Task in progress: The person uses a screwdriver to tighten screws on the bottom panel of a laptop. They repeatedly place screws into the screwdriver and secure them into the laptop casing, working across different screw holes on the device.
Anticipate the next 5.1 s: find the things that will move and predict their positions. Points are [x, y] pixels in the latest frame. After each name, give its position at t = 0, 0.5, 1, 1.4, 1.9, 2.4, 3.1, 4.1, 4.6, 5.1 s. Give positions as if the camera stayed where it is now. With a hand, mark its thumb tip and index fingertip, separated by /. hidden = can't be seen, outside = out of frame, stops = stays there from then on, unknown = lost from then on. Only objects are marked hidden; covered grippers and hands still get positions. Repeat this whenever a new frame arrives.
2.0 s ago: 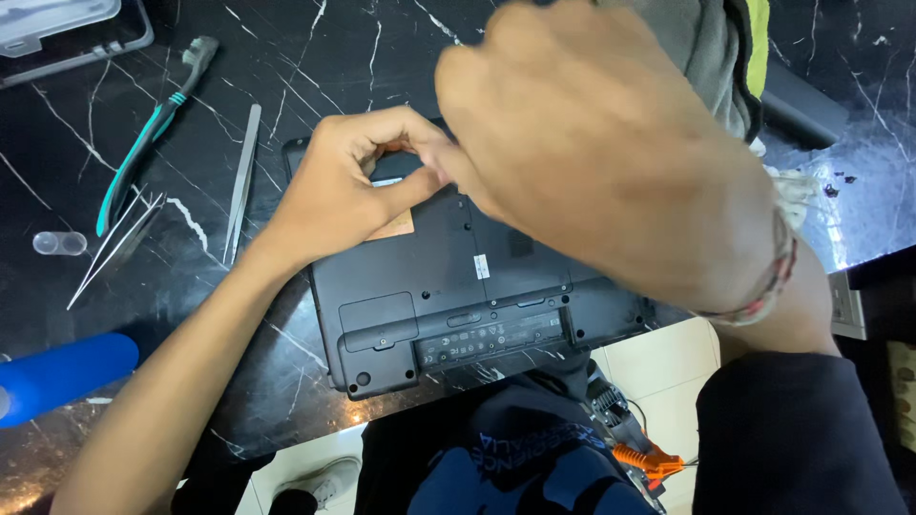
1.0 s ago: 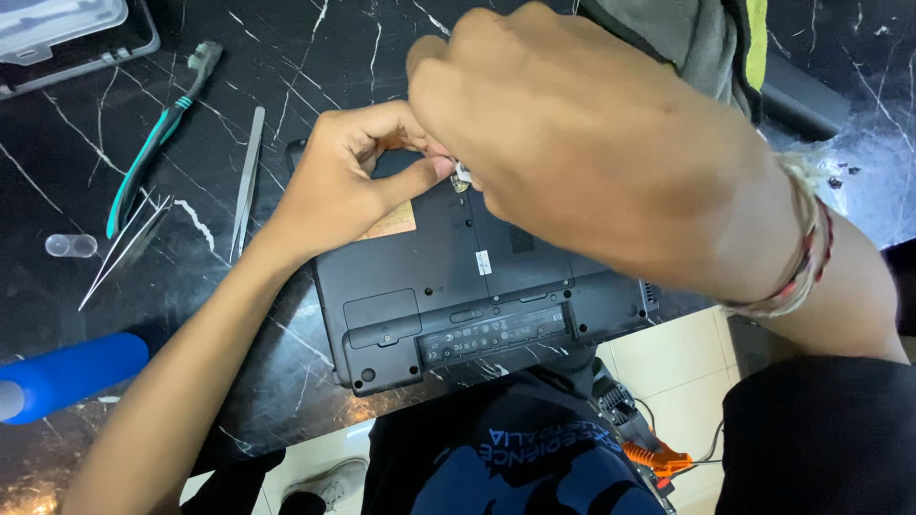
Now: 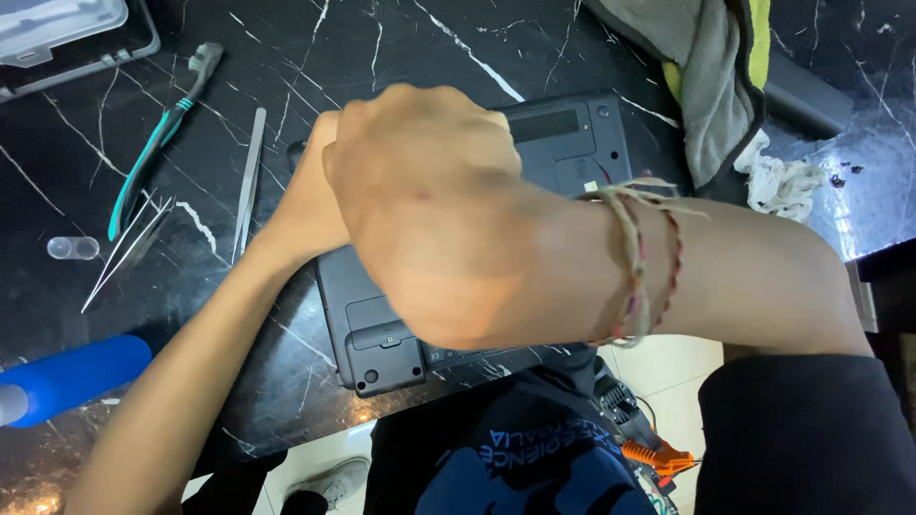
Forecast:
left hand: [416, 170]/[398, 168] [410, 174]/[384, 172] [411, 174]/[375, 173] [415, 173]/[373, 173] [416, 174]/[367, 176] [408, 177]/[350, 180] [444, 164]/[443, 164] [447, 168]/[445, 154] stops
right hand: [396, 176]/[402, 195] [342, 208]/[347, 195] [412, 185]/[412, 179] [439, 226]/[423, 199] [329, 230]/[311, 199] [442, 185]/[438, 185] [476, 185]/[457, 146] [495, 158]/[467, 157] [490, 167]/[478, 161] [511, 114]/[558, 130]

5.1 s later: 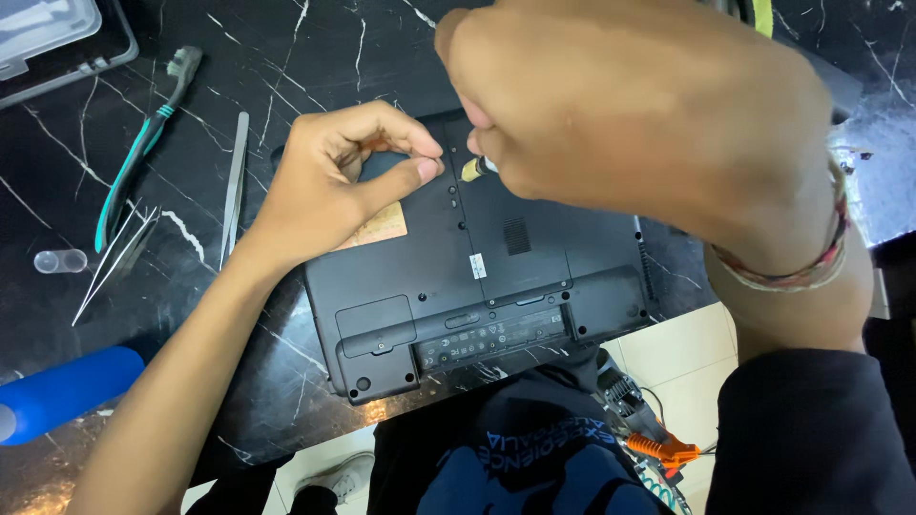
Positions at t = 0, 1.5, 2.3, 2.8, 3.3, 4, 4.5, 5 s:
black and grey precision screwdriver: [487, 164] [540, 160] [556, 170] [580, 151] [592, 154] [584, 148] [603, 143] [587, 154]
left hand: [437, 166]/[435, 159] [426, 176]/[448, 157] [406, 197]/[434, 190] [447, 172]/[445, 176] [450, 192]/[466, 180] [464, 185]/[468, 177] [445, 177]/[446, 133] [438, 177]/[448, 144]
right hand: [499, 110]/[547, 126] [548, 156]/[551, 136] [583, 185]/[566, 172] [607, 162]/[583, 143] [622, 161]/[601, 145] [631, 159]/[587, 139] [651, 156]/[601, 123] [632, 165]/[584, 154]

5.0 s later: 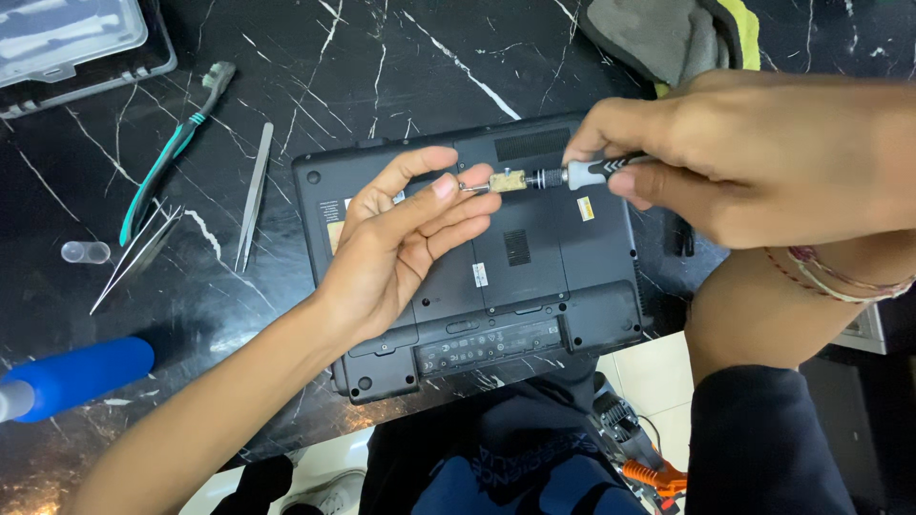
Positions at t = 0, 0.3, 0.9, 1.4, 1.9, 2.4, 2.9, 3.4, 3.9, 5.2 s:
black and grey precision screwdriver: [584, 173] [586, 172] [590, 199] [533, 221] [502, 226] [502, 213] [502, 200] [502, 188] [500, 198] [523, 189]
tiny black screw: [462, 189] [461, 188] [464, 214] [464, 235] [459, 234] hidden hidden hidden hidden hidden
left hand: [446, 187]/[457, 159] [447, 189]/[456, 162] [455, 199]/[457, 142] [416, 158]/[437, 121] [416, 156]/[440, 123] [414, 157]/[438, 125] [489, 237]/[476, 215] [479, 230]/[498, 205] [468, 226]/[492, 200] [498, 229]/[497, 185]
right hand: [625, 184]/[582, 173] [625, 171]/[611, 191] [625, 213]/[579, 193] [581, 221]/[639, 248] [565, 221]/[597, 207] [524, 238]/[537, 231] [525, 238]/[534, 239] [512, 197]/[483, 180] [438, 237]/[585, 207] [462, 202]/[617, 205]

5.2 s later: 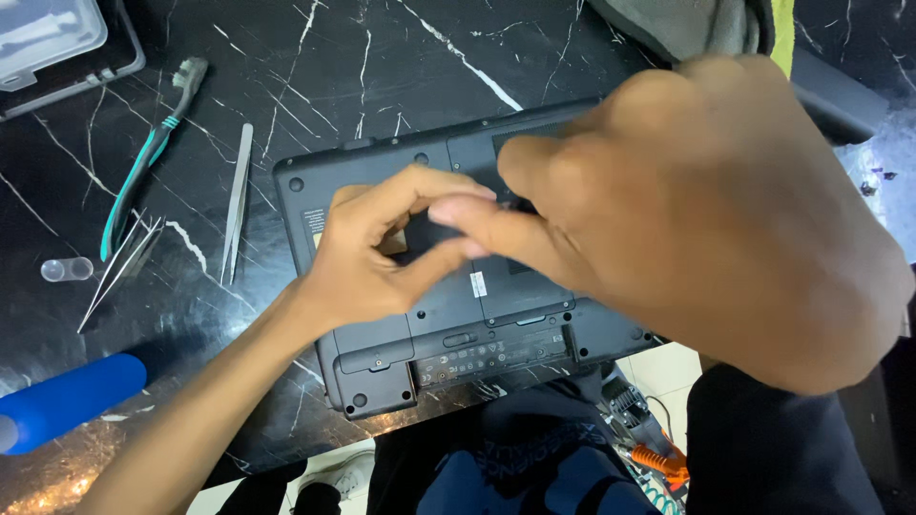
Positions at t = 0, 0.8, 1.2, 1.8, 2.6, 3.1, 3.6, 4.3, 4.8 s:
black and grey precision screwdriver: [515, 207] hidden hidden hidden hidden hidden [465, 243] [470, 236] [521, 216]
left hand: [489, 249]/[487, 202] [484, 258]/[479, 174] [485, 240]/[476, 177] [482, 257]/[462, 206] [501, 261]/[453, 217] [500, 251]/[445, 227] [509, 281]/[459, 223] [476, 253]/[471, 231] [472, 268]/[490, 231]
right hand: [447, 224]/[621, 227] [435, 173]/[569, 194] [438, 176]/[572, 215] [451, 158]/[584, 210] [450, 162]/[588, 216] [445, 172]/[577, 210] [444, 174]/[574, 212] [460, 156]/[596, 217] [501, 260]/[524, 205]

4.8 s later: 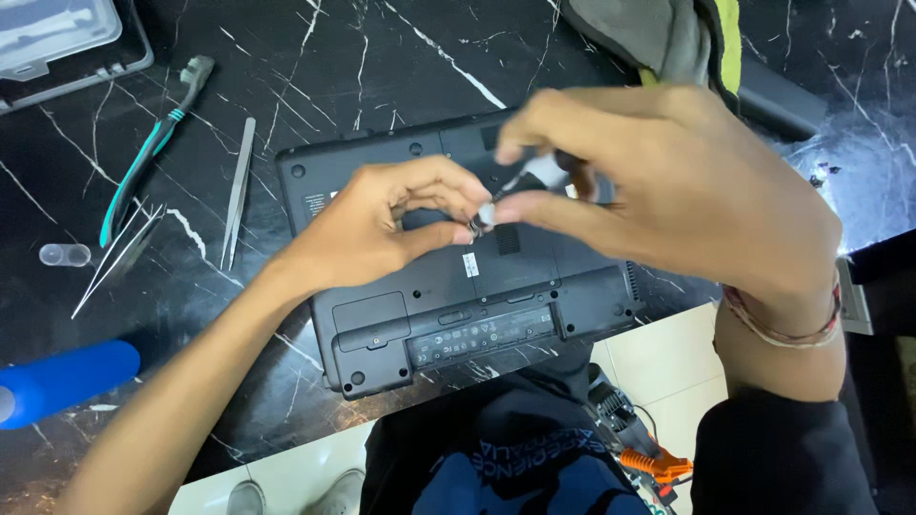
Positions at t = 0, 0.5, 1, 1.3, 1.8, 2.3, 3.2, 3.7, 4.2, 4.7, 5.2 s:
black and grey precision screwdriver: [518, 186] [545, 254] [578, 326] [584, 335] [589, 344] [588, 346] [599, 334] [598, 335] [599, 333] [601, 326] [592, 318]
left hand: [472, 241]/[490, 205] [479, 246]/[491, 234] [485, 308]/[492, 301] [485, 325]/[488, 323] [498, 342]/[491, 336] [482, 327]/[492, 327] [470, 314]/[490, 314] [473, 322]/[487, 314] [471, 322]/[486, 316] [487, 349]/[494, 304] [461, 317]/[493, 262]
right hand: [502, 221]/[523, 170] [580, 270]/[566, 266] [571, 337]/[589, 309] [593, 349]/[602, 318] [597, 355]/[606, 329] [600, 360]/[607, 334] [637, 357]/[643, 333] [630, 356]/[638, 332] [632, 352]/[641, 330] [642, 350]/[639, 316] [585, 311]/[703, 285]

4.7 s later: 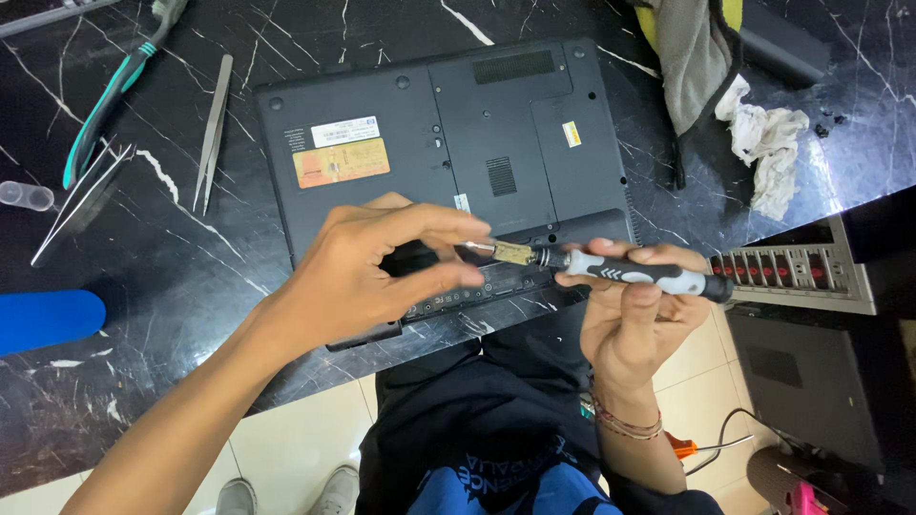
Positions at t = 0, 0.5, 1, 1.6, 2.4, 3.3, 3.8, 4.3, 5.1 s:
black and grey precision screwdriver: [601, 267] [592, 245] [565, 252] [494, 274] [492, 282] [453, 300] [425, 313] [439, 297] [428, 311]
left hand: [479, 286]/[485, 236] [448, 235]/[483, 188] [424, 216]/[480, 188] [389, 195]/[476, 193] [390, 196]/[477, 197] [387, 193]/[475, 197] [387, 196]/[476, 194] [376, 189]/[475, 194] [372, 185]/[476, 194]
right hand: [646, 286]/[641, 257] [584, 243]/[714, 186] [574, 249]/[640, 226] [496, 281]/[558, 240] [501, 304]/[474, 283] [439, 333]/[458, 300] [439, 323]/[423, 324] [428, 324]/[448, 290] [434, 333]/[425, 322]

